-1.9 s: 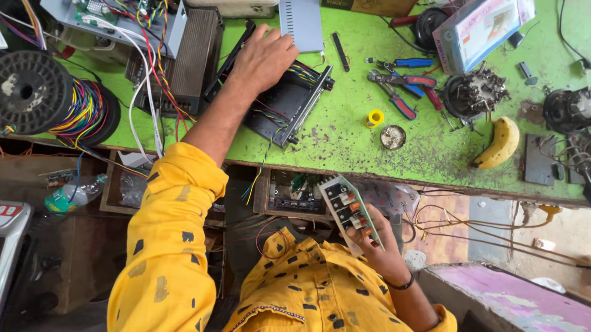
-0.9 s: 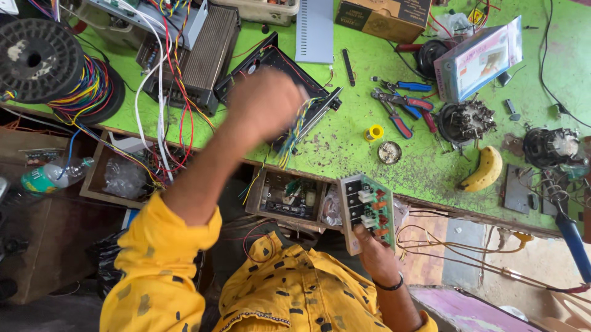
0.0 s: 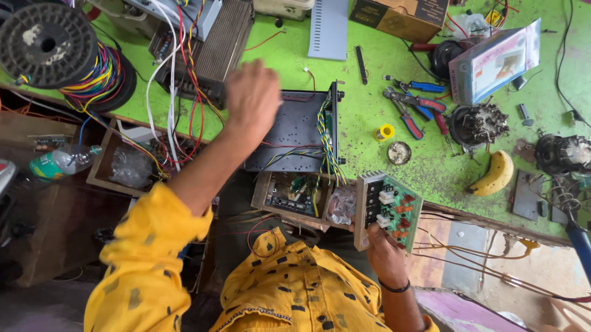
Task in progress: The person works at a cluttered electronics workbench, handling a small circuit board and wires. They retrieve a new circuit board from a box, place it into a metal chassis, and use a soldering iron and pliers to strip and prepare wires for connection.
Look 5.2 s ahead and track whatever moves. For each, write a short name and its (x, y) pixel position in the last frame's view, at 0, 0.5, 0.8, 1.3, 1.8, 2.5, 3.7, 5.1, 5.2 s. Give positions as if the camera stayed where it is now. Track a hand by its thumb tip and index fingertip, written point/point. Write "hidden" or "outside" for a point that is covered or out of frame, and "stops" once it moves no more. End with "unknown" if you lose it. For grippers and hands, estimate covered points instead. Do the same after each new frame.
green circuit board with heatsink: (389, 212) (391, 183) (289, 96) (289, 102) (284, 112) (280, 106) (283, 109) (280, 132) (278, 131)
left hand: (274, 103)/(267, 89) (208, 30)/(209, 30) (148, 103)/(137, 88) (156, 106)/(153, 101) (224, 128)/(186, 96) (278, 135)/(242, 84) (284, 130)/(240, 87) (273, 160)/(261, 142) (272, 160)/(258, 142)
right hand: (375, 226)/(368, 213) (401, 168)/(394, 165) (320, 90)/(304, 72) (317, 89)/(302, 79) (317, 102)/(313, 91) (314, 96)/(310, 88) (310, 94)/(303, 82) (287, 122)/(285, 98) (290, 158)/(285, 110)

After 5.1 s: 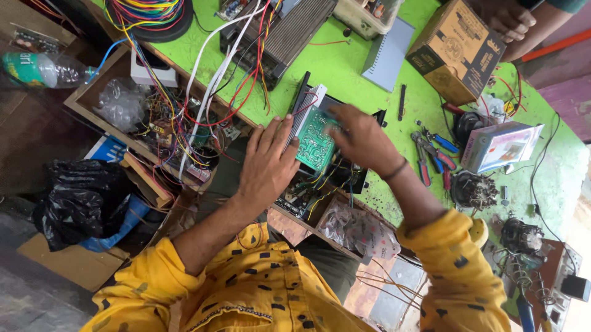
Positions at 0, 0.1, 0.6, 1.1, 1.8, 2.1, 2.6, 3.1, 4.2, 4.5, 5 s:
left hand: (296, 161)/(293, 140) (296, 160)/(290, 138) (294, 163)/(287, 146) (289, 164)/(288, 150) (291, 164)/(286, 153) (287, 166)/(284, 154) (260, 170)/(257, 148) (298, 153)/(296, 131) stops
right hand: (324, 130)/(329, 106) (315, 165)/(327, 118) (314, 175)/(322, 125) (311, 175)/(319, 126) (313, 175)/(331, 114) (312, 175)/(323, 122) (315, 177)/(319, 126) (312, 180)/(318, 127) (353, 134)/(341, 139) (336, 159)/(344, 118) (307, 180)/(325, 123)

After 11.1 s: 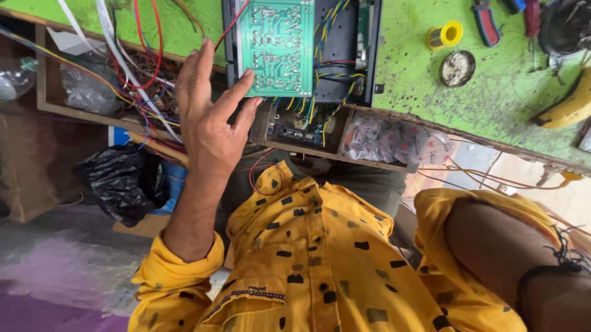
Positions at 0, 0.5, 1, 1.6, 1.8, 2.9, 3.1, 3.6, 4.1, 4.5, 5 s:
black metal chassis: (303, 44) (303, 44) (303, 44) (303, 44) (303, 44) (303, 44) (303, 44) (303, 44) (303, 44) (303, 44) (296, 25)
green circuit board with heatsink: (275, 48) (277, 45) (274, 47) (269, 48) (265, 49) (262, 64) (260, 63) (265, 55) (274, 56) stops
narrow media player module with leads: (364, 39) (364, 39) (364, 39) (364, 39) (364, 39) (364, 39) (364, 39) (364, 39) (394, 8) (373, 28) (362, 40)
left hand: (256, 103)/(251, 76) (258, 100)/(253, 72) (259, 105)/(252, 78) (257, 101)/(250, 74) (257, 102)/(250, 74) (257, 110)/(250, 81) (257, 110)/(250, 80) (260, 107)/(251, 77) (265, 105)/(257, 77) (266, 105)/(258, 77) (270, 109)/(258, 79)

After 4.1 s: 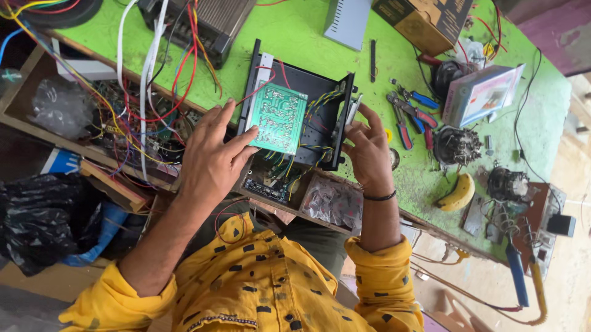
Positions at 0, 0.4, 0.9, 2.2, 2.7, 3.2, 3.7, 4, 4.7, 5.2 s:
black metal chassis: (297, 109) (297, 109) (292, 104) (292, 115) stops
green circuit board with heatsink: (277, 118) (278, 118) (276, 116) (285, 129) stops
narrow media player module with leads: (353, 110) (338, 119) (330, 124) stops
left hand: (256, 152)/(256, 130) (256, 152)/(256, 131) (259, 156)/(256, 132) (289, 111)/(287, 107) (312, 137)/(307, 130) (325, 119)/(329, 107) (277, 76)/(277, 65) (275, 72)/(276, 67) (289, 59)/(287, 58) (274, 83)/(268, 74)
right hand: (351, 130)/(356, 109) (348, 132)/(345, 118) (325, 144)/(345, 117) (320, 151)/(338, 136) stops

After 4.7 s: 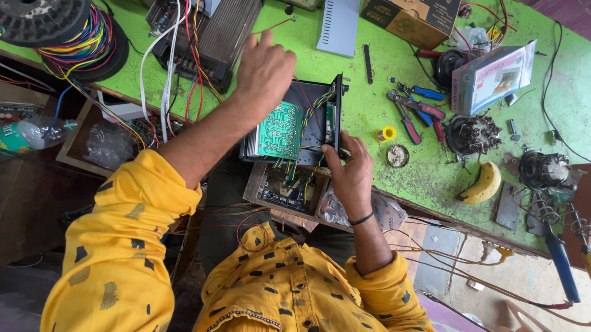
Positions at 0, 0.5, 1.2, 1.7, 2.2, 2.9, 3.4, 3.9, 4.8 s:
black metal chassis: (291, 121) (289, 120) (290, 120) (290, 120) (290, 120) (290, 120) (290, 120) (290, 121) (298, 85)
green circuit board with heatsink: (279, 129) (278, 128) (275, 126) (271, 127) (271, 124) (273, 123) (274, 122) (282, 126) (302, 85)
narrow media player module with leads: (331, 123) (331, 123) (331, 123) (331, 123) (331, 123) (331, 123) (331, 123) (346, 116) (374, 118)
left hand: (284, 67)/(282, 66) (274, 91)/(268, 84) (266, 81)/(260, 77) (268, 85)/(262, 83) (264, 80)/(259, 80) (262, 83)/(253, 82) (262, 84)/(253, 82) (263, 88)/(254, 78) (276, 118)/(266, 84)
right hand: (325, 149)/(341, 133) (324, 148)/(339, 133) (330, 142)/(346, 124) (283, 160)/(290, 139) (284, 158)/(291, 137) (355, 128)/(359, 118) (343, 130)/(341, 125) (343, 132)/(342, 137) (358, 129)/(368, 118)

